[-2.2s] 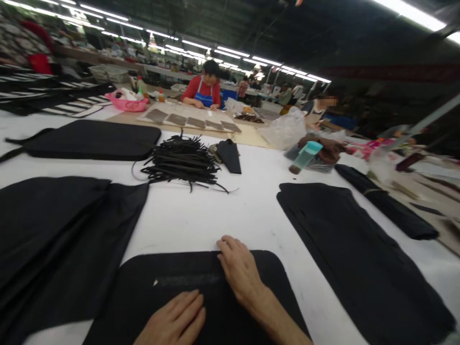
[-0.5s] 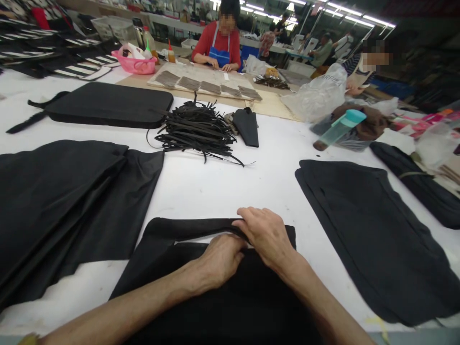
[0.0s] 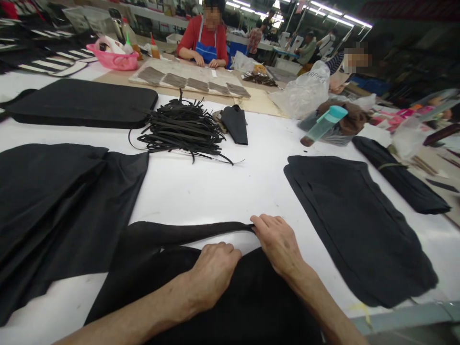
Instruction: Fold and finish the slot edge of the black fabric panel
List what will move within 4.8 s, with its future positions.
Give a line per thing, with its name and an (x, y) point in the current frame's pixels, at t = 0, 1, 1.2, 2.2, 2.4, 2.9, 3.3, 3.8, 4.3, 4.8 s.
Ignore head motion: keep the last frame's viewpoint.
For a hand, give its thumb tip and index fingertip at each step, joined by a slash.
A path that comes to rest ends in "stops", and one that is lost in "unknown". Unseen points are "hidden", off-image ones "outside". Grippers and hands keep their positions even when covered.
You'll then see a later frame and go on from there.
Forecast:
black fabric panel with slot: (208, 292) (203, 285) (204, 286) (208, 287) (209, 287) (206, 291) (206, 296) (209, 290) (204, 288) (202, 283)
left hand: (231, 261)/(235, 266) (160, 249)/(170, 249) (168, 249)/(178, 251) (186, 260)/(190, 261) (186, 263)/(194, 259) (179, 269)/(194, 262) (153, 269)/(173, 261) (139, 272)/(169, 260) (138, 268)/(163, 252) (139, 253)/(157, 243)
right hand: (257, 227)/(250, 225) (247, 250)/(240, 252) (235, 252)/(226, 252) (214, 256)/(207, 254) (216, 259)/(208, 255) (224, 263)/(215, 257) (256, 264)/(244, 255) (278, 264)/(263, 252) (280, 265)/(260, 248) (259, 254)/(256, 242)

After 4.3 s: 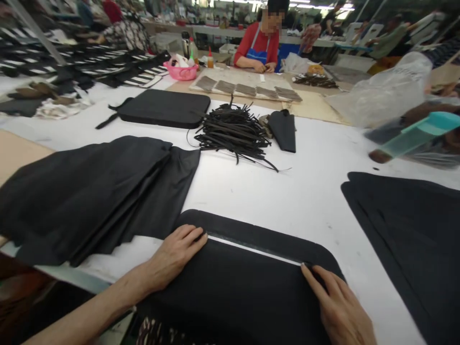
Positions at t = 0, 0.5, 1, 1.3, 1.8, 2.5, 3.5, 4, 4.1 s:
black fabric panel with slot: (241, 286) (242, 279) (240, 276) stops
left hand: (187, 246)/(207, 239) (191, 233)/(204, 230) (202, 232)/(213, 231) (204, 232)/(212, 235) (207, 229)/(211, 233) (210, 228)/(213, 231) (210, 225)/(212, 232) stops
right hand: (329, 296)/(304, 268) (306, 272)/(301, 258) (227, 239)/(222, 237) (225, 237)/(220, 238) (225, 237)/(224, 234) (278, 245)/(271, 249) (277, 243)/(275, 253) stops

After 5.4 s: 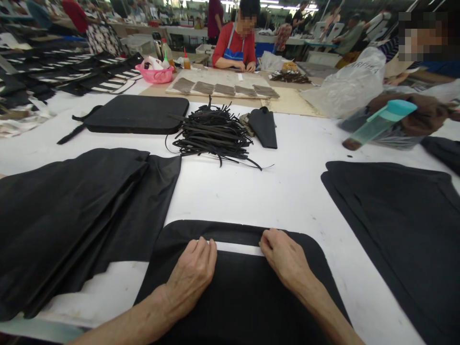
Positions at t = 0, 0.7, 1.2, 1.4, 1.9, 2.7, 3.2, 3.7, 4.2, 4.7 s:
black fabric panel with slot: (237, 287) (240, 292) (234, 294) (237, 296) (233, 294) (229, 292) (227, 290) (228, 288) (228, 290) (239, 296)
left hand: (203, 256)/(213, 242) (220, 266)/(242, 249) (183, 252)/(198, 239) (199, 253)/(212, 237) (223, 264)/(237, 247) (225, 266)/(237, 247) (240, 263)/(259, 249) (246, 264)/(273, 251) (244, 263)/(273, 250) (238, 287)/(259, 257)
right hand: (266, 241)/(266, 249) (269, 241)/(267, 248) (267, 242)/(265, 250) (263, 242)/(261, 250) (268, 248)/(264, 246) (279, 250)/(280, 256) (280, 251)/(280, 252) (297, 249)/(297, 250) (291, 253)/(295, 255) (300, 255)/(309, 264)

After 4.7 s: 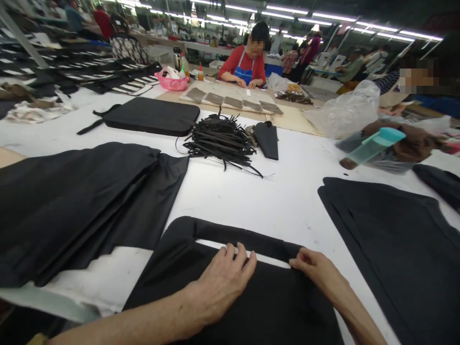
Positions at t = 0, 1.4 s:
black fabric panel with slot: (234, 292) (222, 281)
left hand: (233, 282)/(256, 255) (202, 278)/(202, 258)
right hand: (294, 261)/(302, 269) (197, 234)/(200, 233)

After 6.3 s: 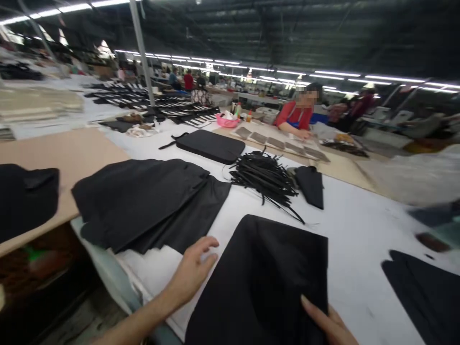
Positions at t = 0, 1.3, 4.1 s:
black fabric panel with slot: hidden (303, 329) outside
left hand: (218, 256)/(222, 249) (293, 276)/(297, 277) outside

